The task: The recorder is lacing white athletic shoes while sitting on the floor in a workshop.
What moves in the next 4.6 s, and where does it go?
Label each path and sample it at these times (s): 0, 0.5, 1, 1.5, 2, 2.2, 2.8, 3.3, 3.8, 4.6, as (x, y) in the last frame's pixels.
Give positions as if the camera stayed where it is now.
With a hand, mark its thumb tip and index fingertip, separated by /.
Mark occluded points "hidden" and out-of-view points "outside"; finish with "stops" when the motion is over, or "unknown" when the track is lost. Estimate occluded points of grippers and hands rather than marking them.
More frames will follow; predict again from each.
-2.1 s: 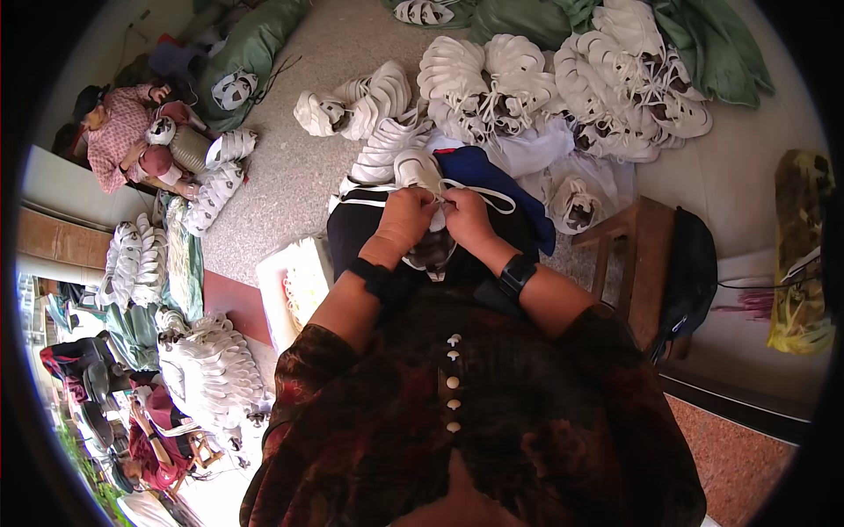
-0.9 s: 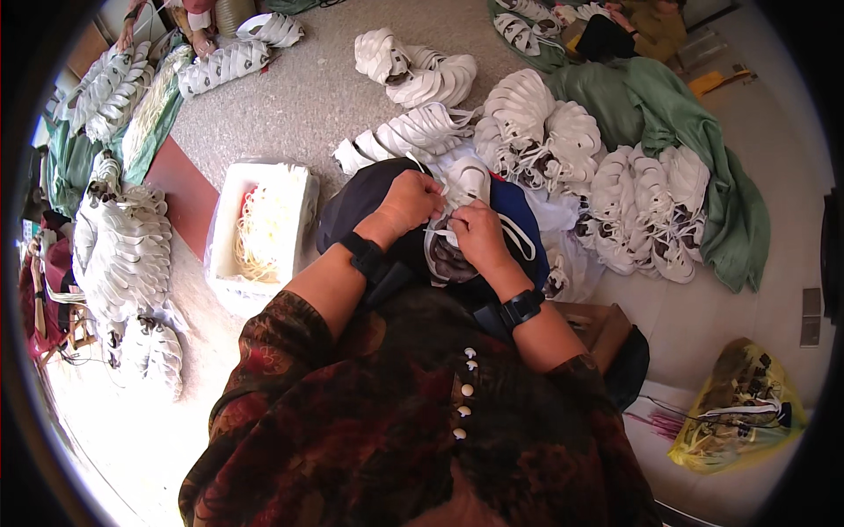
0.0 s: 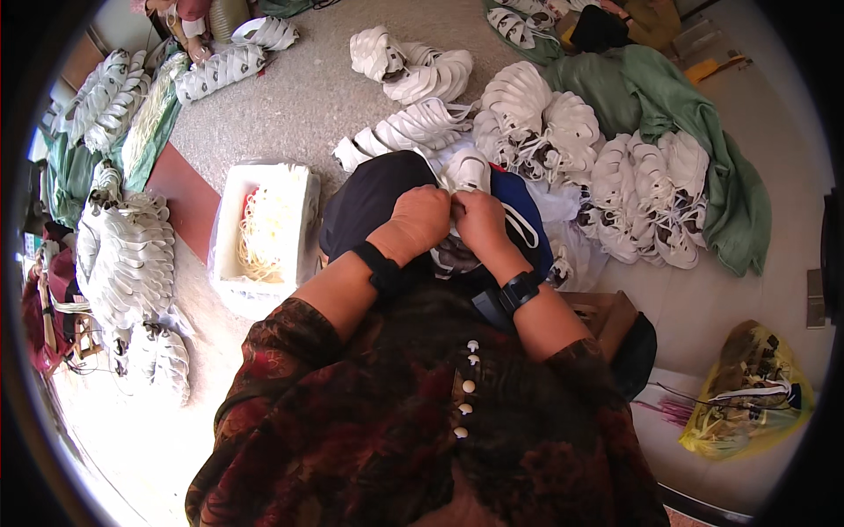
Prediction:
white shoelace: (452, 192) (481, 205) (469, 209) (462, 209) (461, 206) (469, 203) (475, 206) (473, 204) (468, 204) (443, 199)
left hand: (443, 212)/(436, 209) (453, 219)/(446, 208) (353, 181)/(348, 178) (305, 191)/(305, 192) (300, 198)/(292, 199) (385, 197)/(382, 206) (465, 223)/(461, 228) (467, 220)/(462, 224) (445, 228)/(436, 226) (430, 203)/(430, 197)
right hand: (455, 208)/(454, 205) (532, 210)/(533, 211) (583, 232)/(583, 238) (558, 256)/(561, 257) (581, 250)/(583, 251) (529, 231)/(530, 237) (481, 212)/(484, 220) (478, 219)/(481, 224) (479, 226)/(483, 234) (442, 216)/(445, 225)

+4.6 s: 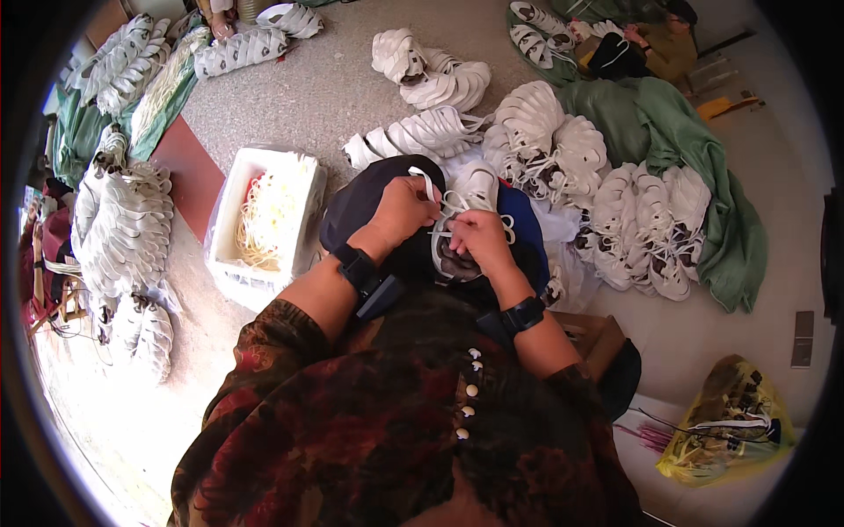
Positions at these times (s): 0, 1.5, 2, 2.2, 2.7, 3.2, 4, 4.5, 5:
white sneaker upper: (464, 220) (468, 214) (470, 223) (466, 221) (537, 223) (587, 232) hidden hidden hidden
white shoelace: (452, 207) (463, 200) (471, 213) (475, 213) (564, 220) hidden hidden hidden hidden
white sneaker upper: hidden hidden hidden hidden (470, 218) (480, 211) (491, 225) (475, 215) (465, 215)
left hand: (438, 209)/(439, 203) (445, 220)/(441, 214) (445, 204)/(442, 188) (438, 183)/(439, 169) (453, 226)/(451, 222) (450, 234)/(442, 214) (466, 271)/(477, 248) (492, 214)/(491, 187) (449, 223)/(457, 194)
right hand: (449, 223)/(451, 232) (457, 228)/(459, 222) (456, 278)/(459, 268) (450, 270)/(454, 260) (526, 262)/(544, 252) (571, 257)/(585, 253) (531, 237)/(532, 238) (472, 217)/(491, 204) (452, 238)/(489, 219)

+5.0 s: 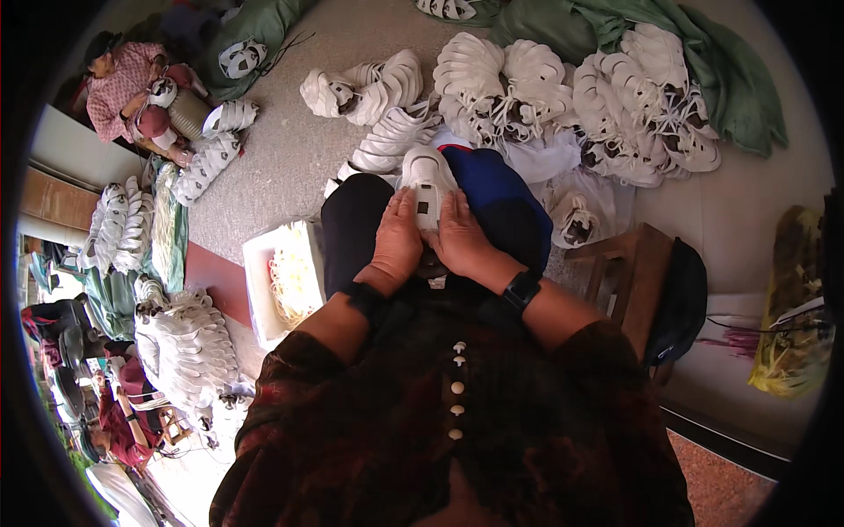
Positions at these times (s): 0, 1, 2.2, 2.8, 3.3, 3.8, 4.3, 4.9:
blue cloth with red trim: (501, 198) (501, 198) (547, 220) (509, 209) (550, 233) (526, 218) (509, 208) (504, 210)
left hand: (417, 220)/(409, 191) (325, 281)/(322, 273) (323, 273)/(322, 267) (328, 280)/(328, 275) (325, 277)/(325, 273) (311, 271)/(309, 266) (319, 258)/(320, 261) (284, 256)/(284, 257)
right hand: (427, 231)/(454, 195) (561, 209)/(550, 186) (512, 273)/(507, 267) (463, 262)/(439, 253) (552, 170)/(558, 165) (506, 185)/(506, 177) (502, 172)/(502, 165) (503, 174)/(503, 164)

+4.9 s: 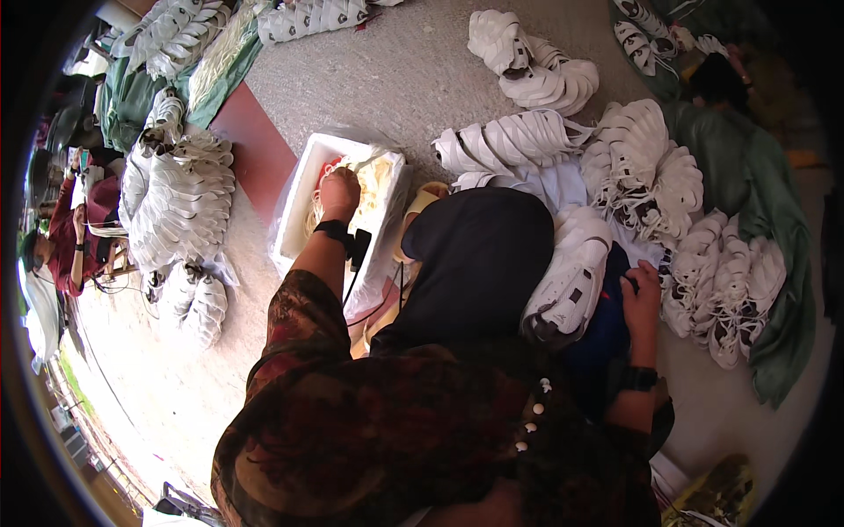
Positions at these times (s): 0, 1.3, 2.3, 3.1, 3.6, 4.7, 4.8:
white shoelace: (346, 171) (540, 302) (572, 261) (564, 250) (568, 250) (575, 259) (573, 258)
left hand: (354, 176)/(351, 176) (485, 271)/(478, 271) (555, 261)/(552, 259) (563, 246)/(557, 242) (556, 250)/(556, 246) stops
right hand: (625, 282)/(631, 275) (584, 338)/(581, 338) (578, 272)/(592, 273) (561, 259)/(568, 254) (575, 256)/(584, 257) (591, 271)/(594, 267) (590, 271)/(592, 269)

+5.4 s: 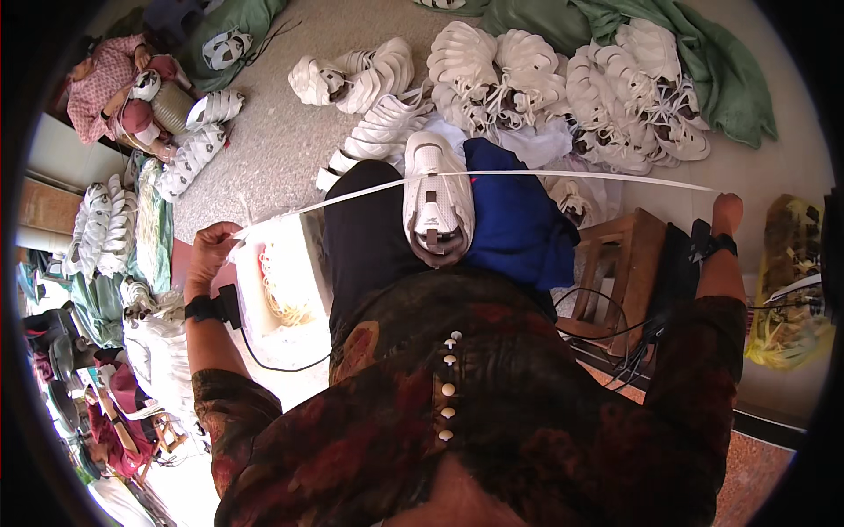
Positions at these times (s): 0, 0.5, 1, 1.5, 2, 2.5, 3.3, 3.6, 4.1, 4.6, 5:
white shoelace: (442, 174) (433, 176) (431, 176) (431, 179) (431, 175) (447, 175) (443, 180) (447, 179) (427, 180) (411, 130) (450, 157)
left hand: (240, 239)/(241, 235) (183, 296)/(185, 295) (199, 330)/(209, 338) (255, 354)/(255, 361) (346, 226)/(345, 225) (439, 189)/(437, 187) (443, 191)/(432, 192) (445, 207)/(437, 207) (406, 191)/(405, 179) (275, 219)/(276, 202) (358, 187)/(357, 181)
right hand: (720, 193)/(721, 200) (563, 169)/(567, 176) (450, 169)/(457, 174) (448, 172)/(454, 171) (447, 183)/(450, 178) (452, 180)/(452, 179) (457, 188)/(450, 184) (450, 185)/(451, 183) (446, 184)/(449, 179) (452, 118)/(449, 124) (556, 109)/(550, 106)

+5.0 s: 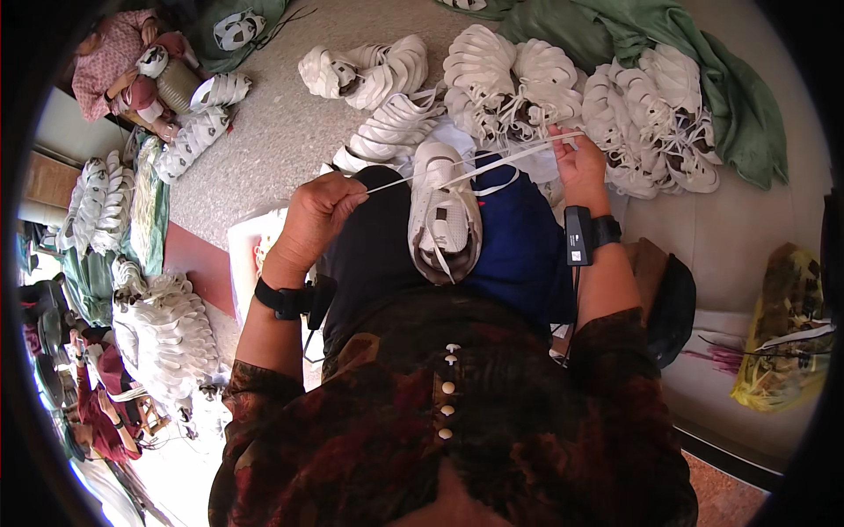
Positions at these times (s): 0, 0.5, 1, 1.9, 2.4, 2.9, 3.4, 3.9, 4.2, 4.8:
white shoelace: (462, 173) (446, 182) (436, 188) (444, 182) (430, 191) (540, 235) (496, 249) (468, 194) (460, 204) (453, 215)
left hand: (363, 197)/(363, 190) (437, 187)/(434, 182) (428, 185)/(427, 185) (428, 204)/(421, 200) (414, 205)/(418, 200) (422, 203)/(427, 194) (455, 268)/(468, 261) (466, 199)/(469, 191) (456, 211)/(459, 203) (446, 223)/(447, 217)
right hand: (573, 131)/(567, 126) (456, 191)/(451, 180) (439, 207)/(444, 208) (438, 200)/(438, 198) (428, 212)/(431, 210) (729, 270)/(695, 288) (578, 208)/(573, 199) (461, 205)/(455, 220) (452, 220)/(451, 236) (444, 232)/(446, 248)

